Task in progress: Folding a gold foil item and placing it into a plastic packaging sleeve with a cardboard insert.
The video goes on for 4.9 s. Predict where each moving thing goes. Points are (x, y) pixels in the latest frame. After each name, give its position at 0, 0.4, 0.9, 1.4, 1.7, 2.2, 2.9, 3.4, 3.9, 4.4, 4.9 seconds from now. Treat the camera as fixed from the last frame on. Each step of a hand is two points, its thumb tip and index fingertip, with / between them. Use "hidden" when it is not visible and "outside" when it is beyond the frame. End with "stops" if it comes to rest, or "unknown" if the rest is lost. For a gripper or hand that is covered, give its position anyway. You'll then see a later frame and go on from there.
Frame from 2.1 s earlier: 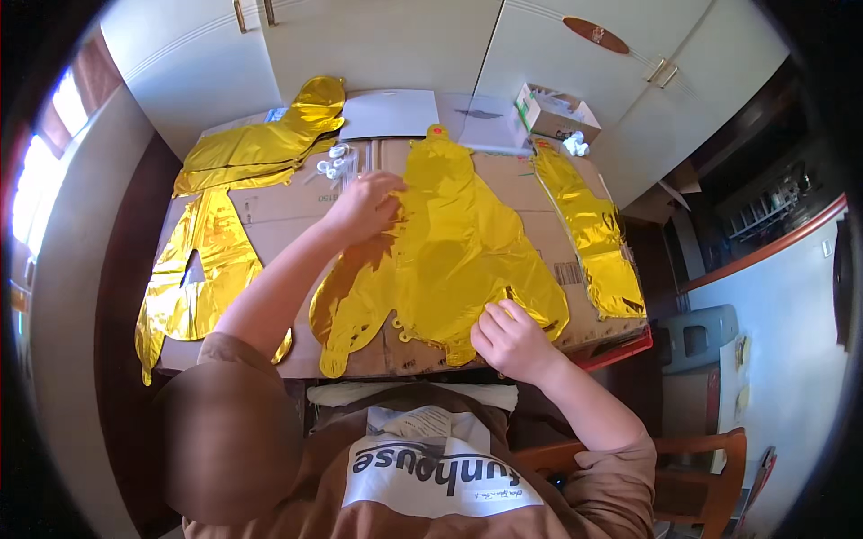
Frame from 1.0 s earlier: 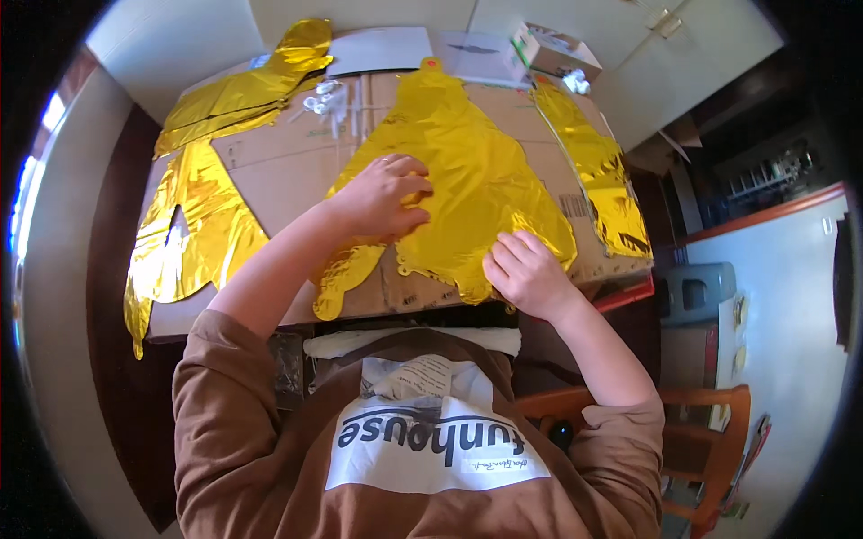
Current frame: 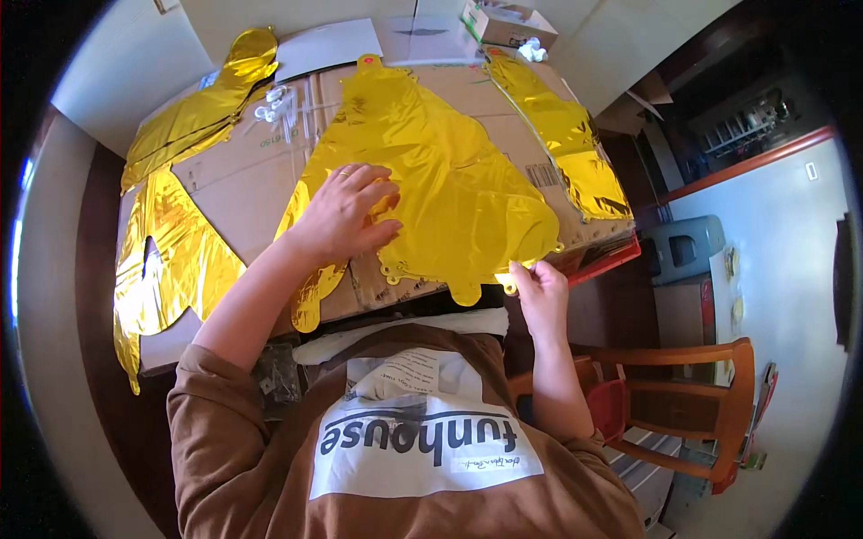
left hand: (390, 225)/(394, 188) (401, 223)/(405, 191) (393, 231)/(399, 197) (398, 228)/(404, 193) (408, 231)/(419, 199) (404, 235)/(418, 201) (396, 240)/(417, 199) (396, 236)/(417, 200) (443, 219)/(460, 200) (438, 218)/(454, 197) (442, 215)/(454, 195)
right hand: (511, 263)/(513, 274) (510, 255)/(512, 258) (503, 261)/(508, 265) (506, 262)/(509, 262) (508, 259)/(511, 257) (442, 279)/(447, 270) (465, 244)/(459, 217) (463, 250)/(457, 220) (459, 252)/(456, 220) (473, 281)/(467, 254) (495, 295)/(491, 272)

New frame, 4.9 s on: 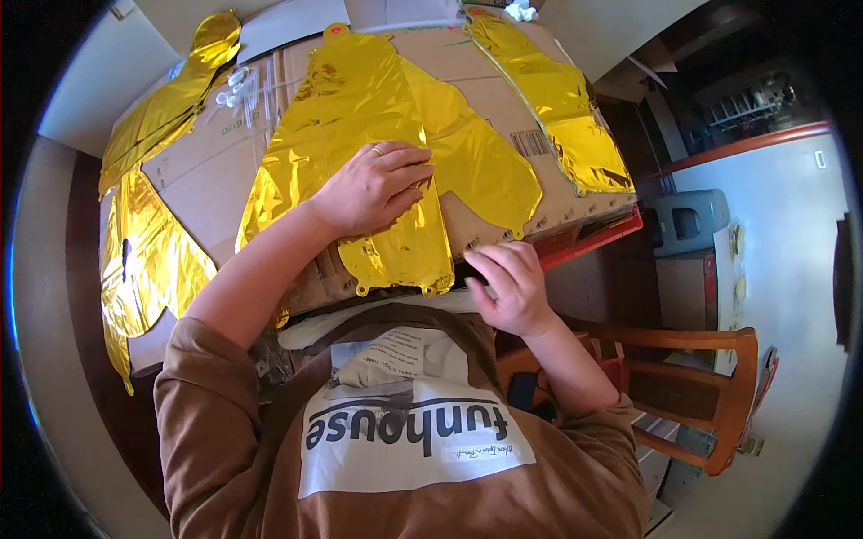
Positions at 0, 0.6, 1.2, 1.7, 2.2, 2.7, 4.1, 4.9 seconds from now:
left hand: (416, 192)/(428, 169) (415, 192)/(431, 170) (406, 165)/(415, 138) (394, 143)/(395, 122) (394, 145)/(395, 124) (391, 146)/(392, 123) (396, 146)/(394, 123) (409, 113)/(412, 100)
right hand: (477, 278)/(471, 255) (460, 270)/(449, 253) (482, 242)/(471, 215) (447, 109)/(468, 105) (456, 101)/(469, 102) (456, 96)/(462, 84) (435, 126)/(425, 111) (428, 138)/(418, 118)

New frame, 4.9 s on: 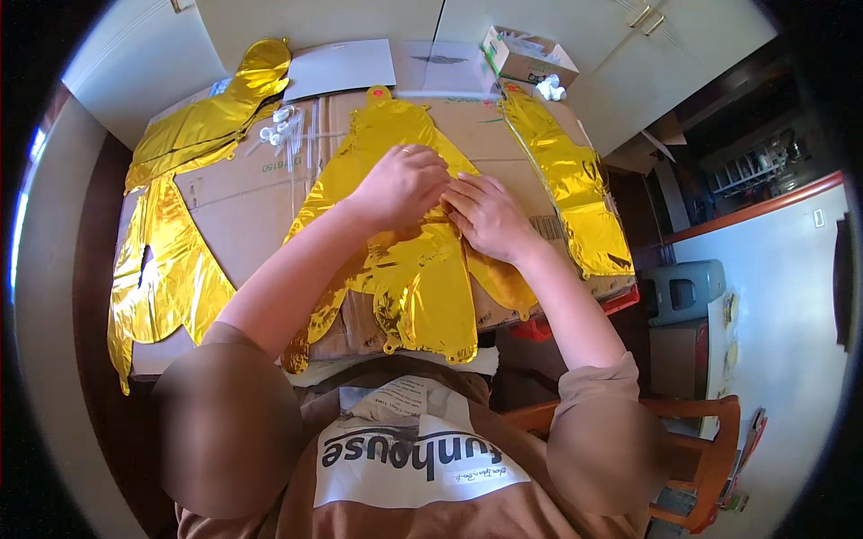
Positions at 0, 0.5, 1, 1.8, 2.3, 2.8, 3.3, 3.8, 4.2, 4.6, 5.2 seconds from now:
left hand: (440, 189)/(444, 176) (433, 182)/(437, 169) (432, 180)/(437, 167) (438, 220)/(442, 210) (439, 221)/(444, 211) (439, 222)/(443, 212) (443, 224)/(442, 214) (444, 237)/(456, 227) (443, 236)/(453, 226) (443, 236)/(456, 224) (454, 260)/(457, 225)
right hand: (454, 213)/(447, 192) (453, 215)/(446, 194) (462, 224)/(452, 211) (474, 231)/(456, 219) (465, 275)/(460, 257) (465, 283)/(460, 261) (463, 284)/(459, 260) (460, 284)/(458, 260) (461, 285)/(461, 258) (464, 274)/(462, 250) (465, 285)/(468, 245)

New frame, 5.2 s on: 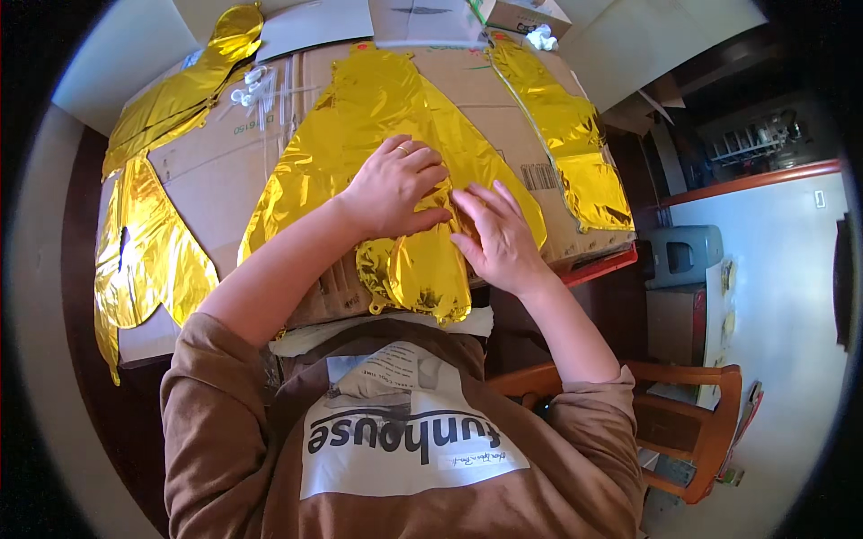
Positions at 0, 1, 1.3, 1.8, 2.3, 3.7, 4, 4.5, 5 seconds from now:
left hand: (441, 211)/(443, 174) (444, 208)/(442, 172) (446, 208)/(441, 173) (443, 209)/(443, 173) (441, 196)/(437, 163) (389, 233)/(394, 155) stops
right hand: (453, 238)/(455, 194) (474, 334)/(473, 312) (470, 299)/(456, 278) (519, 218)/(548, 207) (520, 222)/(533, 220) (525, 210)/(531, 204) (525, 214)/(529, 210) (531, 216)/(536, 210) (502, 202)/(509, 207)

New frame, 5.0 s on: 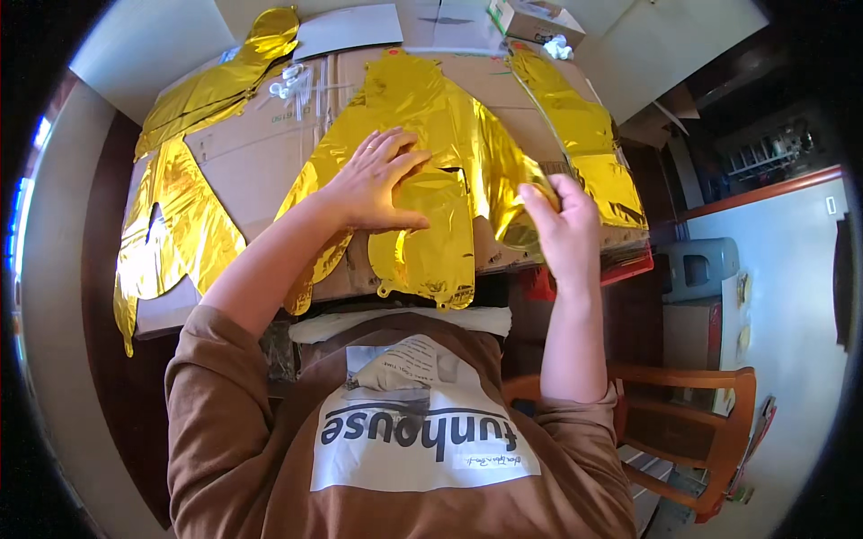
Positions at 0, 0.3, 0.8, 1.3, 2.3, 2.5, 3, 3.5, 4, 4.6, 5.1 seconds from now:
stack of gold foil letter balloons: (419, 174) (411, 177) (413, 176) (414, 175) (417, 169) (417, 169) (419, 168) (414, 170) (407, 184) (403, 198) (403, 196)
left hand: (419, 222)/(425, 150) (414, 218)/(413, 150) (408, 214)/(418, 151) (414, 209)/(418, 152) (450, 118)/(452, 94) (449, 114)/(453, 93) (449, 115)/(452, 92) (443, 98)/(443, 72) (313, 314)/(310, 320) (304, 306)/(317, 303) (427, 282)/(429, 264)
right hand: (521, 189)/(528, 196) (415, 216)/(428, 209) (461, 168)/(464, 142) (454, 192)/(455, 154) (454, 201)/(456, 161) (456, 199)/(455, 162) (487, 199)/(475, 179) (468, 219)/(455, 197) (467, 217)/(458, 200) unknown

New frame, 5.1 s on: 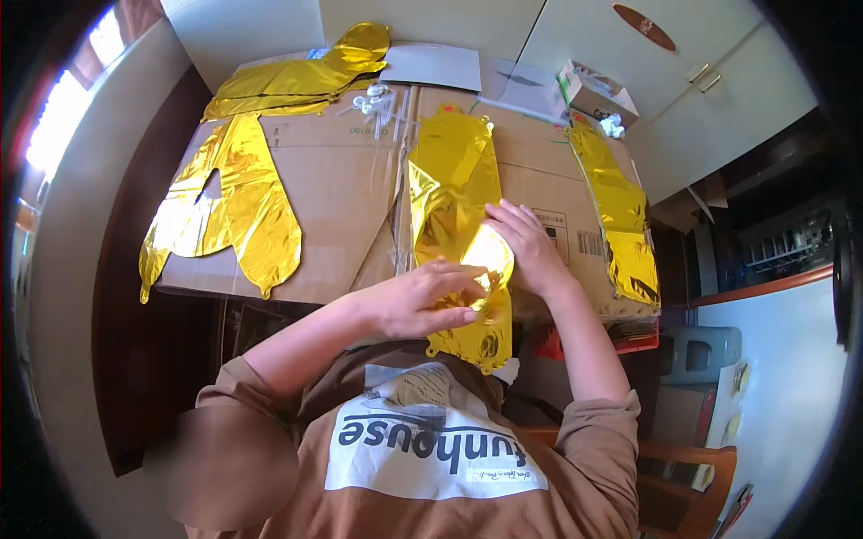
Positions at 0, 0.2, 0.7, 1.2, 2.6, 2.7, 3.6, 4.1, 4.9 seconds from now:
stack of gold foil letter balloons: (458, 234) (459, 232) (463, 230) (467, 230) (475, 222) (475, 222) (475, 213) (472, 205) (467, 221)
FALL printed cardboard insert with white back: (431, 66) (431, 66) (431, 66) (431, 66) (431, 66) (431, 66) (432, 65) (432, 61) (443, 273)
left hand: (467, 314)/(470, 299) (424, 242)/(427, 219) (437, 246)/(442, 204) (436, 235)/(449, 200) (444, 179)/(452, 161) (445, 188)/(452, 167) (453, 194)/(456, 167) (438, 169)/(439, 152) (420, 211)/(408, 209)
right hand: (494, 249)/(486, 219) (498, 240)/(488, 218) (498, 232)/(491, 218) (439, 280)/(440, 252) (500, 204)/(506, 183) (500, 203)/(506, 185) (448, 86)/(448, 87) (452, 61)/(456, 64) (521, 294)/(515, 287)

